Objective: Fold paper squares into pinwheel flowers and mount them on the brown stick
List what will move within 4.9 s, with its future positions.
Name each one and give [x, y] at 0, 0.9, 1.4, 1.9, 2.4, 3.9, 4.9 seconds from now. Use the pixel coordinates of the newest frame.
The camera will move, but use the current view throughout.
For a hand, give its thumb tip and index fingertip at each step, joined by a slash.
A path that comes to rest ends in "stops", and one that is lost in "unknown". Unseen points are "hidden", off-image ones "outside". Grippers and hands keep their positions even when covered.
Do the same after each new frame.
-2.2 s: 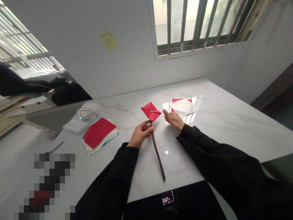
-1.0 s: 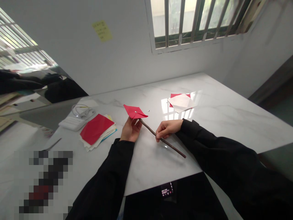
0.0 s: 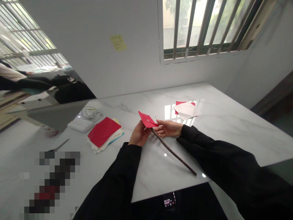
red paper pinwheel: [148, 120] [152, 119] [154, 119] [152, 123] [155, 124] [150, 122] [141, 120]
brown stick: [173, 153] [159, 161] stops
small metal pin: [148, 120] [153, 118] [154, 118] hidden hidden [158, 106] [156, 107]
left hand: [146, 119]/[146, 119] [149, 121]/[148, 121] [146, 118]/[147, 117] [153, 123]/[150, 119] [158, 124]/[154, 120] [148, 120]/[146, 118] [141, 121]/[137, 119]
right hand: [156, 121]/[154, 128] [157, 121]/[158, 122] [158, 119]/[159, 120] [158, 118]/[159, 115] [154, 125]/[155, 124] [155, 124]/[156, 118] [157, 107]/[157, 105]

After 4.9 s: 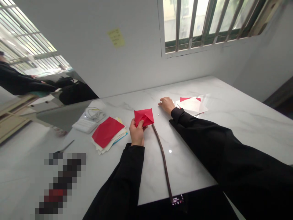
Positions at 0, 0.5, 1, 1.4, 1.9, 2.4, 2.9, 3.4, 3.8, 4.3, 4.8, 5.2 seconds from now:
red paper pinwheel: [144, 118] [145, 118] [146, 119] [144, 118] [142, 117] [145, 119] [145, 117] [153, 117] [156, 118] [157, 119] [158, 118] [160, 112]
small metal pin: [159, 104] [162, 105] [165, 113] [166, 113] [168, 112] [164, 114] [162, 114] hidden hidden hidden hidden hidden
left hand: [144, 119]/[140, 118] [145, 119]/[141, 118] [145, 120]/[142, 118] [143, 119]/[140, 117] [139, 118]/[137, 117] [139, 117]/[138, 117] [142, 120]/[139, 117] [150, 120]/[144, 114] [151, 120]/[141, 109] [152, 119]/[143, 111] [150, 117]/[142, 109] [151, 117]/[144, 108]
right hand: [159, 104]/[160, 102] [165, 105]/[163, 106] [167, 112]/[165, 114] [168, 112]/[166, 113] [170, 111]/[168, 112] [166, 113]/[165, 113] [166, 113]/[163, 113] [160, 117]/[163, 110] [160, 119]/[158, 118] [164, 119]/[160, 118] [164, 117]/[159, 108] [167, 114]/[164, 104]

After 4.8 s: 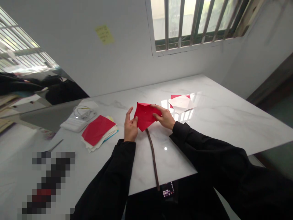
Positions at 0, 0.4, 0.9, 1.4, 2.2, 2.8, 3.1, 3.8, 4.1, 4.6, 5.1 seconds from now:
red paper pinwheel: [146, 116] [148, 110] [146, 114] [146, 113] [129, 116] [99, 130] stops
left hand: [140, 115]/[132, 108] [140, 115]/[134, 106] [146, 118]/[141, 111] [142, 116]/[138, 110] [117, 114]/[119, 110] [120, 126]/[115, 119] [119, 126]/[115, 119] [138, 111]/[141, 111] [138, 115]/[140, 113] stops
right hand: [154, 114]/[149, 106] [157, 112]/[154, 103] [156, 116]/[149, 106] [155, 112]/[154, 104] [153, 112]/[152, 106] [155, 111]/[153, 107] [171, 102]/[167, 99] [173, 107]/[175, 100] [173, 106]/[174, 101] [178, 95]/[178, 96] [179, 102]/[181, 102]

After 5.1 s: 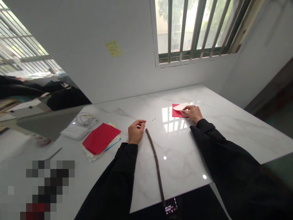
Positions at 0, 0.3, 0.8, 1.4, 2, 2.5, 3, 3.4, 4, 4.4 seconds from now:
white creased paper squares: [183, 108] [174, 102] [155, 126] [155, 127] [161, 126] [164, 131] [163, 131] [159, 127] stops
left hand: [144, 123]/[146, 122] [145, 121]/[147, 121] [153, 123]/[152, 116] [135, 115]/[152, 115] [147, 118]/[155, 117] [157, 124]/[157, 119] [157, 125]/[155, 120] [153, 122]/[151, 118] [154, 122]/[154, 120] [156, 124]/[154, 122]
right hand: [182, 110]/[183, 110] [178, 99]/[178, 101] [162, 114]/[164, 117] [157, 124]/[158, 126] [159, 122]/[159, 123] [157, 124]/[157, 125] [156, 124]/[157, 126] [157, 123]/[156, 124] [156, 124]/[158, 126] [156, 125]/[158, 127]

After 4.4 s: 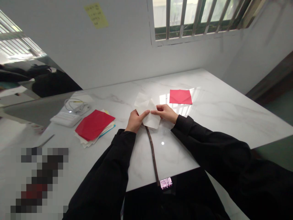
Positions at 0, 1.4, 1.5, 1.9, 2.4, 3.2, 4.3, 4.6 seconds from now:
white creased paper squares: [148, 111] [148, 110] [148, 110] [149, 110] [149, 111] [152, 113] [153, 116] [152, 114]
left hand: [150, 110]/[149, 108] [150, 110]/[148, 109] [150, 110]/[148, 109] [143, 105]/[148, 108] [149, 108]/[149, 112] [149, 109]/[147, 118] [145, 109]/[143, 108] [142, 105]/[142, 103]

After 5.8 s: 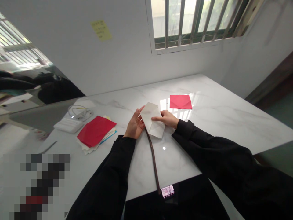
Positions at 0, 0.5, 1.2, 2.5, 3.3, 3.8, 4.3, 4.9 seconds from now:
white creased paper squares: [153, 120] [154, 122] [153, 123] [153, 123] [158, 113] [156, 112] [152, 116] [149, 114]
left hand: [141, 109]/[146, 108] [146, 114]/[146, 111] [152, 118]/[148, 109] [149, 114]/[149, 115] [153, 120]/[150, 117] [152, 118]/[146, 108] [154, 119]/[152, 113] [151, 117]/[149, 113]
right hand: [151, 119]/[152, 119] [151, 119]/[152, 118] [150, 120]/[150, 119] [151, 117]/[152, 116] [157, 109]/[158, 110] [156, 111]/[156, 112] [152, 114]/[154, 116] [151, 116]/[150, 116]

